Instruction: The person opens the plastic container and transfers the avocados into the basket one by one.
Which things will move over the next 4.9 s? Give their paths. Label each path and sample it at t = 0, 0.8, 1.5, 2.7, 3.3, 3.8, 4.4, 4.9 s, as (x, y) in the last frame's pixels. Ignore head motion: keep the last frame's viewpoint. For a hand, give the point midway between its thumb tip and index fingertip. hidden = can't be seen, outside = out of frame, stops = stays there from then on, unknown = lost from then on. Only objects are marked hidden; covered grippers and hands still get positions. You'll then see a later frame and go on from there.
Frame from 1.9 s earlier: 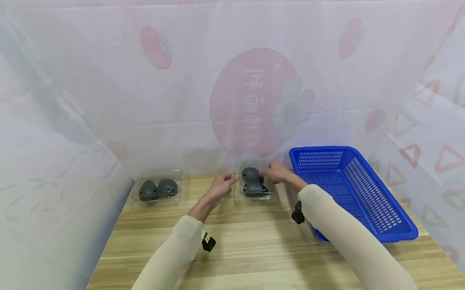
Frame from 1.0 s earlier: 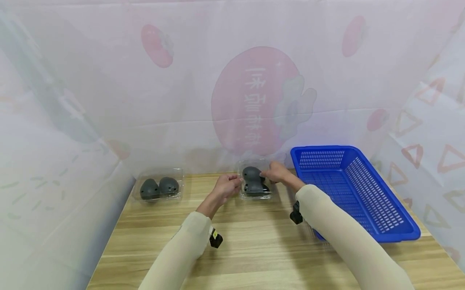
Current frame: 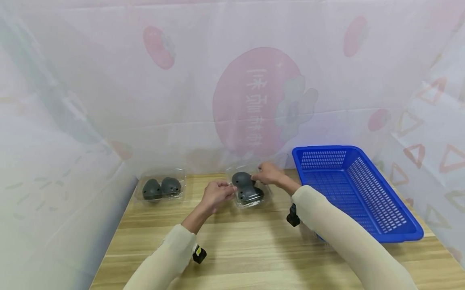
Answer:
clear plastic clamshell container: (247, 188) (242, 194) (241, 195) (242, 195) (241, 196) (238, 197) stops
left hand: (227, 185) (223, 194) (214, 181) (226, 172) (220, 178) (214, 181) (210, 191) (208, 201)
right hand: (249, 173) (243, 178) (247, 175) (253, 195) (251, 196) (251, 191) (250, 187) (247, 183)

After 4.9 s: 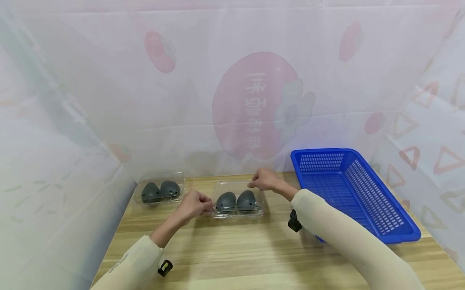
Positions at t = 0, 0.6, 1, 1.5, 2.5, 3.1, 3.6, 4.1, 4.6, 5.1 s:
left hand: (208, 204) (206, 208) (207, 209) (204, 210) (226, 193) (246, 207) (253, 215) stops
right hand: (247, 186) (245, 188) (246, 188) (244, 188) (252, 197) (257, 211) (258, 218) (257, 220) (256, 219) (254, 218)

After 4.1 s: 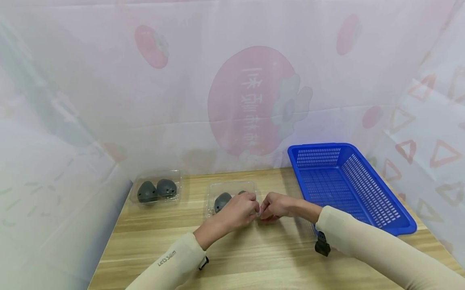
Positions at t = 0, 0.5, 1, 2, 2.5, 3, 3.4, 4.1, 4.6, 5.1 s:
left hand: (252, 213) (249, 213) (251, 211) (252, 207) (252, 209) (245, 207) (224, 201) (200, 202) (196, 211) (198, 217)
right hand: (255, 217) (254, 216) (252, 216) (250, 215) (250, 217) (251, 217) (253, 218) (262, 213) (260, 198) (246, 194)

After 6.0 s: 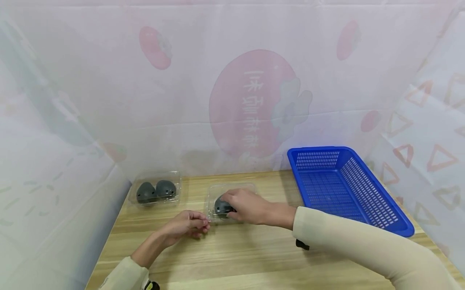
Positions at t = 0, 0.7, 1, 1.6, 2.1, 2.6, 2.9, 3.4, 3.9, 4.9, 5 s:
right hand: (217, 208) (206, 214) (205, 215) (205, 215) (204, 216) (208, 217) (207, 217) (205, 214) (209, 212) (222, 197) (223, 195)

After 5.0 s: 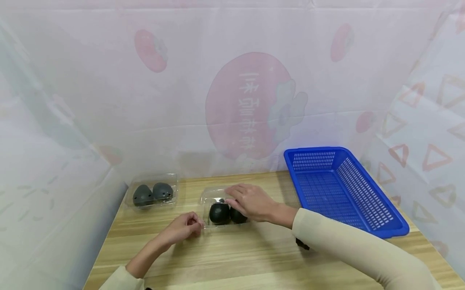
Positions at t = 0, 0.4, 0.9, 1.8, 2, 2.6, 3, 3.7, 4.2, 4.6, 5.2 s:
left hand: (197, 224) (198, 207) (206, 206) (208, 207) (209, 208) (209, 212) stops
right hand: (220, 196) (224, 188) (227, 177) (231, 161) (232, 158) (235, 155) (239, 160) (240, 170) (239, 178) (241, 184) (240, 175)

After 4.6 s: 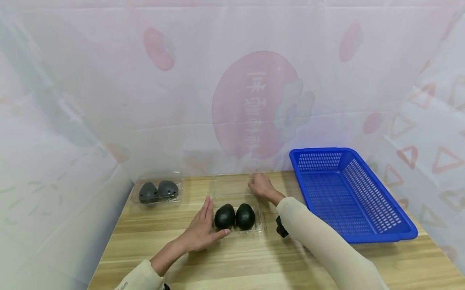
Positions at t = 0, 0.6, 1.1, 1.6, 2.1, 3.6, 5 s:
right hand: (246, 183) (245, 175) (241, 173) (238, 179) (234, 189) (235, 214) (232, 221)

